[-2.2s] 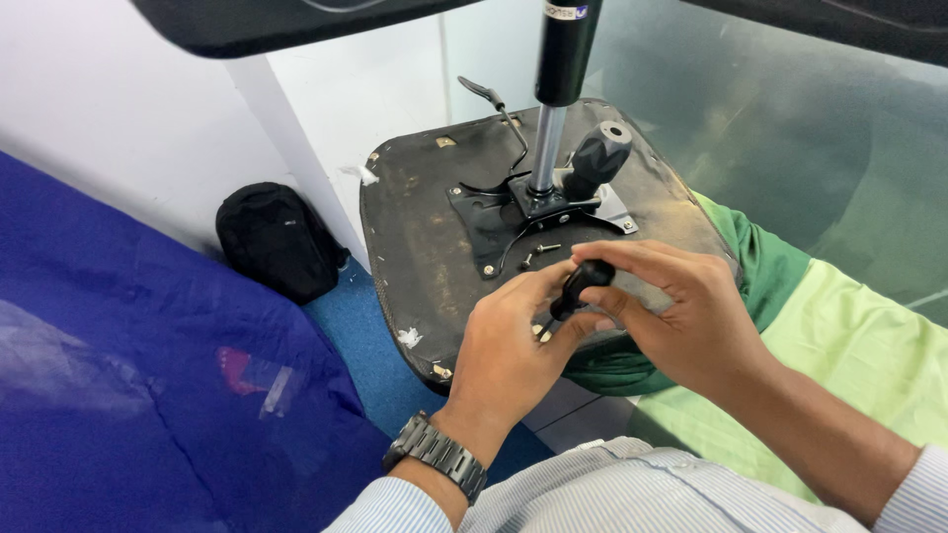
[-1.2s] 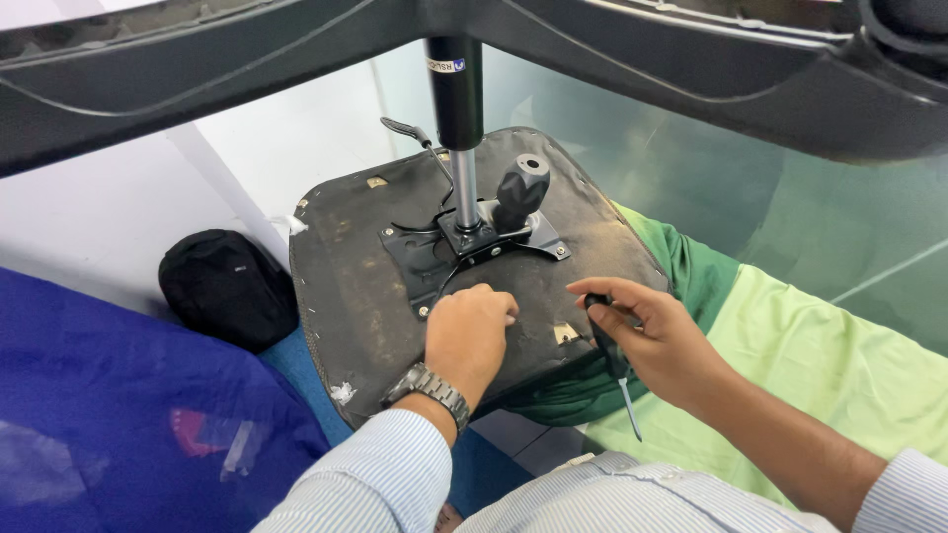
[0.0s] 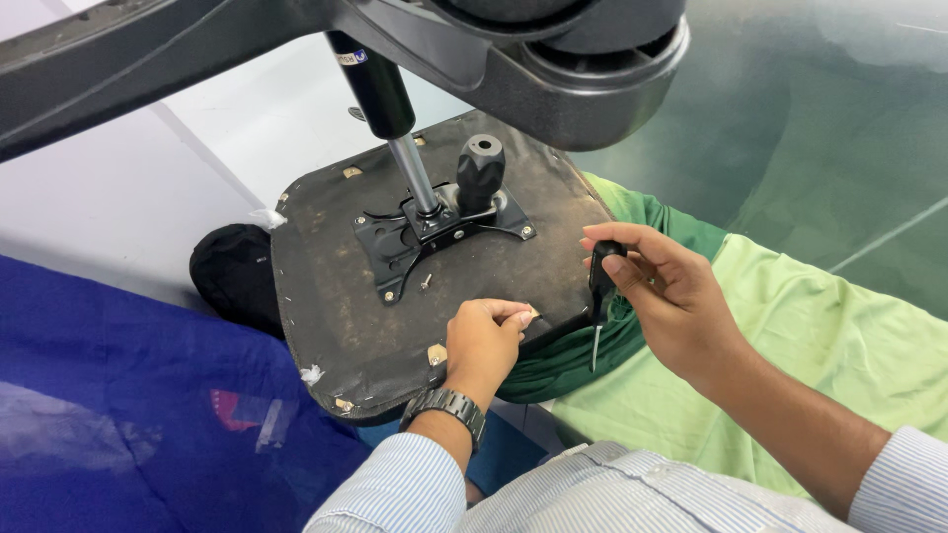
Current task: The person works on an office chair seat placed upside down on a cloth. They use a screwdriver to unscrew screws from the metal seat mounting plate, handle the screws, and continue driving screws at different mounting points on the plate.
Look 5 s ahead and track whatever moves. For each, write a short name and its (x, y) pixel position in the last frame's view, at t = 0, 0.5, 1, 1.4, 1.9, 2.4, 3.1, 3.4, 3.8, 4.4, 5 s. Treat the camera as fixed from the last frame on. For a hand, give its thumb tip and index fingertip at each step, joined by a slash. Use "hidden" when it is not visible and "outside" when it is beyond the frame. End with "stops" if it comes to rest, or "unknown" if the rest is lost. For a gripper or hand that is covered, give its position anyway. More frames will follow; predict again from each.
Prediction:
black-handled screwdriver: (601, 284) (569, 263) (547, 258) (528, 259) (525, 261) (529, 251) (536, 253) (528, 255) (525, 250) (537, 256) (532, 257)
left hand: (529, 314)/(529, 310) (520, 314)/(526, 303) (518, 320)/(527, 310) (513, 321)/(522, 309) (545, 314)/(513, 261) (526, 281)/(532, 238) (526, 279)/(530, 235) (529, 287)/(526, 229) (524, 276)/(524, 226) (530, 280)/(537, 235) (526, 281)/(533, 234)
right hand: (608, 263)/(585, 238) (586, 245)/(572, 224) (556, 245)/(551, 221) (552, 251)/(528, 220) (535, 258)/(517, 219) (539, 258)/(516, 210) (541, 268)/(524, 213) (538, 269)/(529, 223) (528, 272)/(517, 214) (532, 283)/(527, 222) (530, 278)/(534, 233)

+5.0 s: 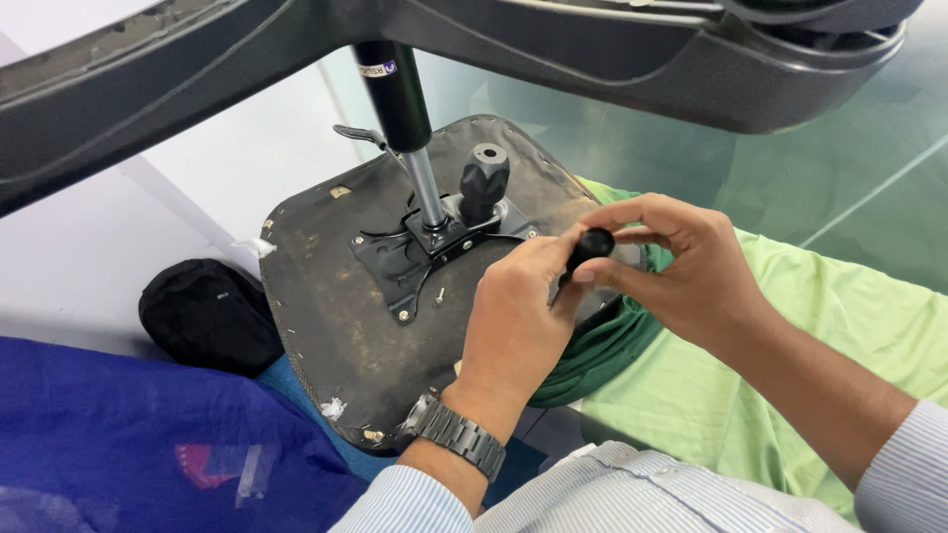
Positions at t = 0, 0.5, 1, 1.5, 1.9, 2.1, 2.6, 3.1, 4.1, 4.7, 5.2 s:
left hand: (585, 275)/(587, 228) (599, 283)/(592, 234) (585, 284)/(579, 221) (574, 278)/(571, 213) (579, 281)/(578, 230) (567, 280)/(571, 230) (585, 285)/(581, 248) (600, 282)/(592, 243) (617, 294)/(604, 231) (604, 293)/(598, 229) (578, 284)/(576, 219)
right hand: (584, 272)/(585, 228) (587, 270)/(605, 236) (591, 271)/(588, 227) (579, 271)/(562, 224) (575, 277)/(577, 219) (580, 270)/(562, 222) (590, 278)/(575, 214) (593, 283)/(596, 230) (599, 281)/(609, 233) (595, 283)/(615, 239) (588, 277)/(584, 232)

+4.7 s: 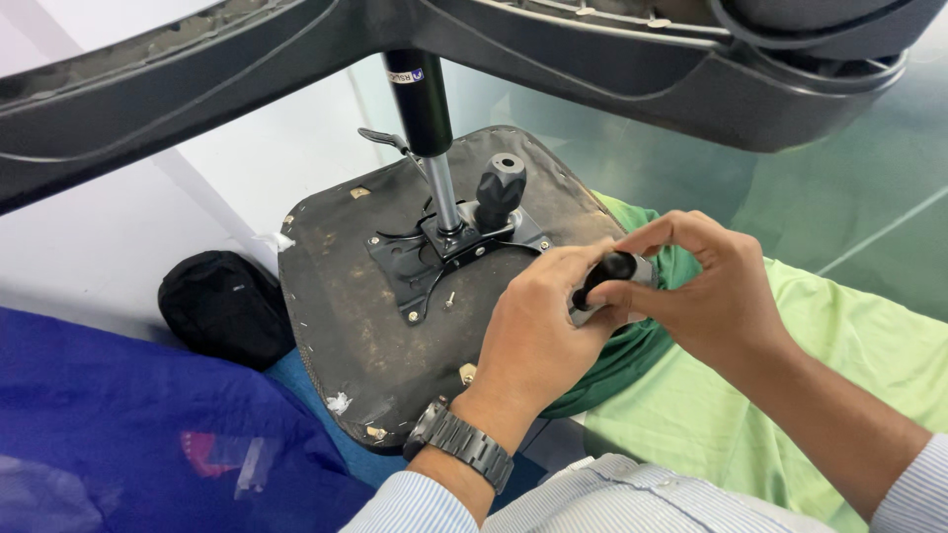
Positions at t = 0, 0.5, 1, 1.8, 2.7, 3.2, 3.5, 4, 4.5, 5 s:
black-handled screwdriver: (606, 274) (595, 267) (591, 265) (599, 271) (588, 256) (588, 253) (593, 261) (592, 260) (591, 261) (601, 267)
left hand: (613, 304)/(609, 242) (588, 295)/(589, 231) (585, 289)/(584, 231) (606, 300)/(601, 242) (571, 281)/(580, 226) (577, 282)/(583, 231) (592, 286)/(589, 225) (582, 287)/(588, 229) (577, 285)/(574, 212) (589, 292)/(594, 237)
right hand: (604, 295)/(626, 253) (598, 288)/(596, 244) (596, 289)/(590, 240) (592, 285)/(619, 250) (602, 277)/(587, 228) (589, 279)/(583, 221) (599, 280)/(610, 235) (597, 282)/(590, 235) (596, 284)/(588, 230) (587, 287)/(611, 246)

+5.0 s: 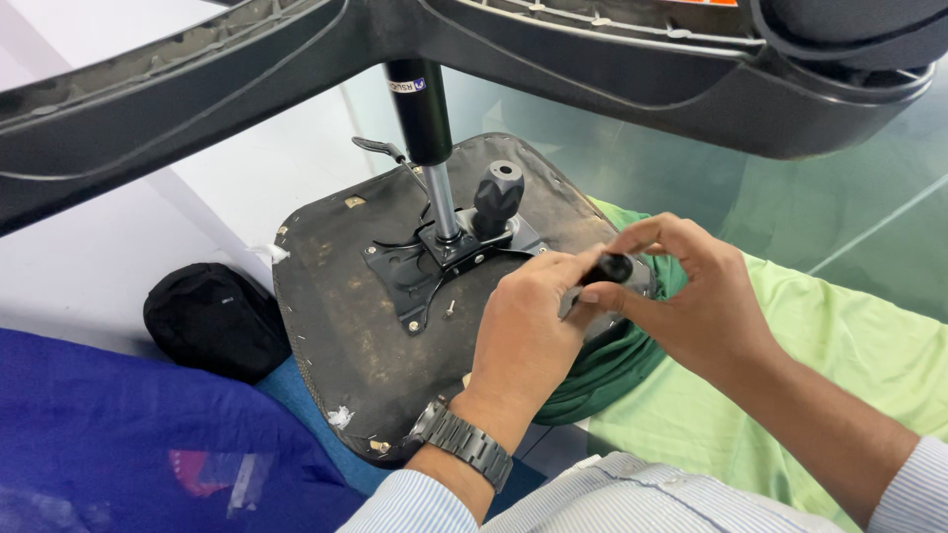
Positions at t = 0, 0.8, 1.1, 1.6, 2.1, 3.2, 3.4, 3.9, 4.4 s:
left hand: (595, 298)/(598, 243) (592, 288)/(570, 196) (615, 304)/(605, 244) (589, 303)/(581, 228) (576, 297)/(572, 222) (592, 287)/(593, 230) (589, 289)/(580, 222) (579, 288)/(578, 221) (598, 297)/(602, 256)
right hand: (593, 293)/(615, 251) (609, 282)/(591, 231) (599, 293)/(622, 253) (601, 291)/(600, 246) (601, 288)/(590, 239) (594, 284)/(599, 229) (600, 286)/(590, 238) (598, 291)/(591, 233) (591, 295)/(615, 255)

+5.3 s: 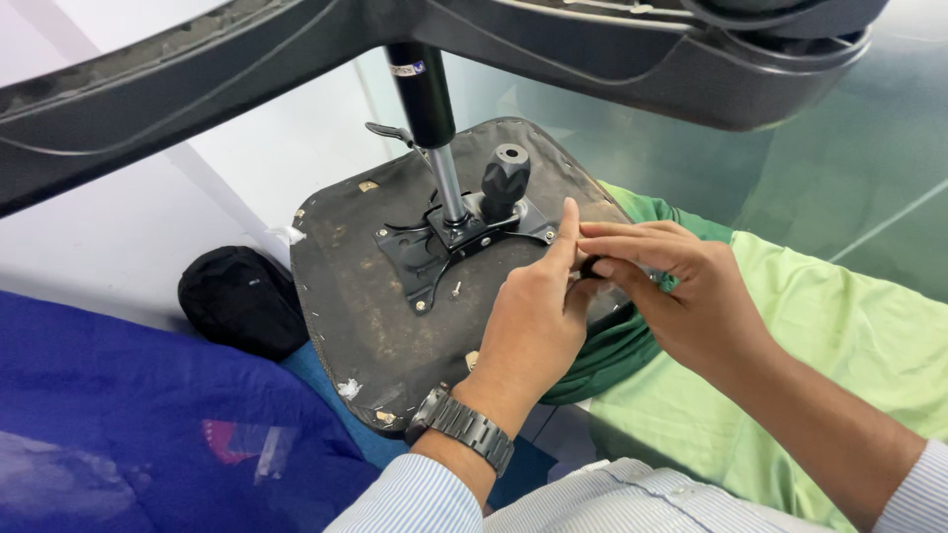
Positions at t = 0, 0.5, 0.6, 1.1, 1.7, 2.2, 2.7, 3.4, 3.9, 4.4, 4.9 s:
left hand: (587, 285)/(565, 201) (601, 278)/(570, 195) (586, 272)/(563, 191) (598, 289)/(592, 239) (589, 291)/(581, 227) (583, 294)/(574, 203) (562, 280)/(571, 195) (603, 286)/(578, 188) (586, 278)/(570, 184) (584, 279)/(571, 184) (588, 273)/(579, 186)
right hand: (598, 271)/(579, 239) (578, 269)/(601, 240) (595, 267)/(587, 227) (582, 271)/(625, 247) (577, 279)/(627, 263) (587, 278)/(612, 252) (590, 280)/(587, 240) (590, 277)/(605, 247) (592, 267)/(588, 224) (597, 268)/(581, 220) (597, 265)/(596, 214)

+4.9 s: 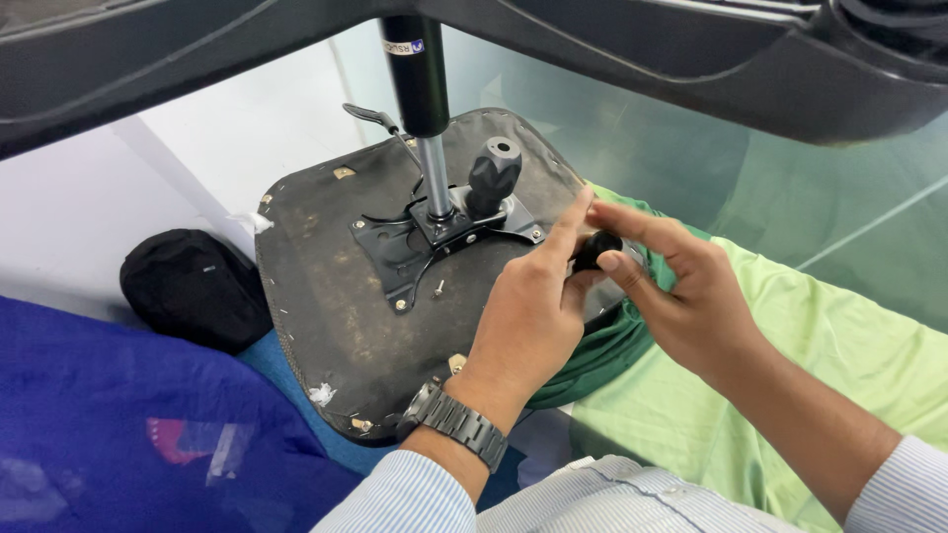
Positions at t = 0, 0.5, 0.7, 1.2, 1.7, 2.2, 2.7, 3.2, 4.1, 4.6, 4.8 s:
black-handled screwdriver: (595, 250) (603, 256) (594, 249) (598, 244) (594, 246) (603, 258) (600, 265) (604, 265) (605, 257) (601, 277) (605, 267)
left hand: (590, 273)/(584, 185) (601, 279)/(584, 189) (588, 271)/(576, 170) (588, 268)/(586, 177) (589, 279)/(588, 186) (605, 280)/(599, 218) (612, 292)/(601, 220) (609, 294)/(579, 200) (601, 278)/(600, 225) (610, 309)/(598, 224) (596, 289)/(591, 209)
right hand: (602, 266)/(601, 214) (592, 270)/(608, 217) (601, 266)/(590, 220) (605, 256)/(603, 216) (581, 258)/(602, 212) (589, 277)/(623, 243) (599, 280)/(614, 250) (604, 281)/(600, 236) (588, 276)/(614, 233) (584, 288)/(612, 261) (596, 277)/(600, 233)

